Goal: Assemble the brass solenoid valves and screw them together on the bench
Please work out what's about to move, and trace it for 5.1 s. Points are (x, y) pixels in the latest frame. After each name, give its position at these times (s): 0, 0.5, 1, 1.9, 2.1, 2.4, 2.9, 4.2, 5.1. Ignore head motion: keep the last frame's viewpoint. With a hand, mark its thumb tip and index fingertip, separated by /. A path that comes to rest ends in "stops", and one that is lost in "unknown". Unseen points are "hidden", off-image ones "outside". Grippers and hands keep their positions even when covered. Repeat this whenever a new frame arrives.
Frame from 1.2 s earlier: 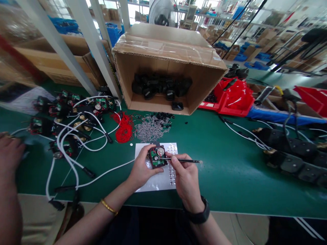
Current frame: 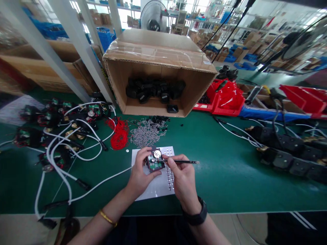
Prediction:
black tweezers: (179, 161) (168, 109) (215, 163) (188, 166) (181, 167) (169, 169) (171, 173) (166, 150) (173, 178)
brass valve with black housing and white cable: (155, 160) (150, 158) (154, 162) (159, 172) (158, 171) (153, 165) (153, 168) (154, 176) (157, 190)
black plastic valve cover: (172, 109) (170, 107) (193, 159) (169, 170) (164, 170) (155, 164) (154, 171) (156, 181) (158, 198)
left hand: (159, 172)/(151, 154) (153, 165)/(145, 149) (157, 173)/(150, 152) (162, 183)/(161, 159) (163, 180)/(164, 156) (158, 177)/(150, 154) (136, 159)/(140, 143) (123, 177)/(124, 176) (147, 182)/(148, 183)
right hand: (168, 162)/(169, 163) (172, 109)/(173, 109) (200, 167)/(205, 163) (170, 173)/(166, 160) (162, 173)/(164, 157) (156, 175)/(158, 163) (159, 176)/(157, 163) (158, 158)/(158, 158) (170, 178)/(162, 177)

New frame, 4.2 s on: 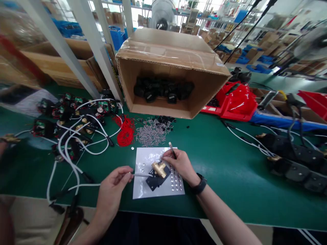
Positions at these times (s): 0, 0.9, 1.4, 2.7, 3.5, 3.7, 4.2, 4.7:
black tweezers: (172, 150) (177, 178) hidden (181, 187) (173, 170) (167, 173) hidden hidden
brass valve with black housing and white cable: (158, 175) (162, 188) (161, 186) (155, 180) (151, 166) (149, 162) (149, 160) (148, 166)
black plastic valve cover: (160, 180) (161, 196) (162, 194) (157, 187) (152, 174) (149, 170) (149, 168) (148, 173)
left hand: (129, 173)/(129, 172) (152, 180)/(152, 181) (145, 180)/(153, 181) (126, 187)/(126, 183) (139, 185)/(142, 187) (136, 175)/(138, 177) (129, 178)/(130, 179) (136, 183)/(139, 181)
right hand: (163, 158)/(164, 158) (174, 178)/(167, 177) (166, 197)/(165, 175) (172, 185)/(170, 185) (165, 172)/(164, 172) (162, 176)/(160, 175) (152, 175)/(152, 157) (150, 180)/(151, 162)

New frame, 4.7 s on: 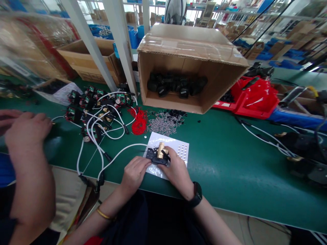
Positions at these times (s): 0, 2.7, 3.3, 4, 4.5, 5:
black tweezers: hidden hidden (175, 150) (200, 149) stops
brass valve with black housing and white cable: (158, 154) hidden (265, 137) stops
black plastic valve cover: (159, 161) hidden (262, 140) stops
brass valve with black housing and white cable: (92, 134) (59, 126) (166, 153) (177, 164) (177, 163) (170, 155)
left hand: (150, 164)/(153, 163) (71, 133)/(34, 106) (160, 167)/(154, 140) (185, 180)/(185, 152) (183, 173)/(182, 144) (177, 172)/(174, 145)

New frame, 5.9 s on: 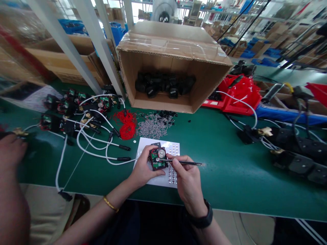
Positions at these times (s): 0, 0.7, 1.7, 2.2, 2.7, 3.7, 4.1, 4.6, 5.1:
black tweezers: (183, 162) (183, 162) (183, 161) (182, 161) (184, 161) (173, 93) (219, 150) hidden hidden
brass valve with black housing and white cable: (158, 158) (159, 158) (159, 158) (159, 158) (158, 156) (158, 156) (160, 158) (168, 160) (163, 157)
black plastic valve cover: hidden hidden hidden hidden hidden (177, 89) (199, 151) (181, 155) (169, 156)
left hand: (166, 173)/(157, 148) (167, 172)/(158, 148) (166, 172)/(158, 148) (166, 171)/(158, 148) (165, 167)/(152, 143) (159, 164)/(160, 155) (163, 164)/(155, 145) (172, 172)/(168, 148) (167, 167)/(162, 148)
right hand: (174, 160)/(176, 161) (175, 161)/(176, 161) (174, 159)/(176, 159) (173, 159)/(175, 160) (173, 159)/(175, 159) (174, 97)/(176, 98) (205, 152)/(211, 147) (186, 151)/(177, 146) (164, 164)/(166, 148)

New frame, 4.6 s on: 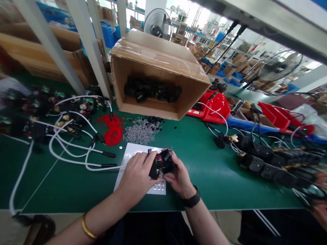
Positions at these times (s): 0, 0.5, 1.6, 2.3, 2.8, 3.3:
black tweezers: hidden hidden (172, 180) (153, 137) (170, 155) (170, 152)
black plastic valve cover: (168, 161) (156, 162) (152, 172) (152, 172) (153, 171) (151, 174)
left hand: (159, 178)/(156, 154) (154, 173)/(150, 154) (146, 135)/(147, 134) (151, 127)/(150, 126) (125, 164)/(126, 163) (143, 162)/(142, 162)
right hand: (173, 156)/(165, 152) (152, 170)/(154, 154) (169, 167)/(163, 164) (153, 142)/(153, 141) (162, 160)/(161, 157) (159, 157)/(160, 157)

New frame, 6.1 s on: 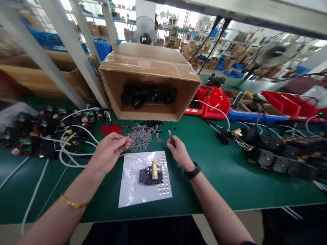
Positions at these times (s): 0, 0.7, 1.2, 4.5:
black tweezers: (172, 139) (177, 182) (171, 187) hidden
brass valve with black housing and white cable: (152, 174) (152, 174) (151, 174) (239, 142)
black plastic valve cover: (153, 180) (152, 181) (152, 180) (236, 146)
left hand: (127, 140)/(125, 141) (140, 191)/(143, 190) (143, 189)/(146, 188) (75, 192)/(95, 180)
right hand: (168, 146)/(167, 145) (166, 181)/(166, 181) (167, 185)/(164, 187) (91, 221)/(96, 176)

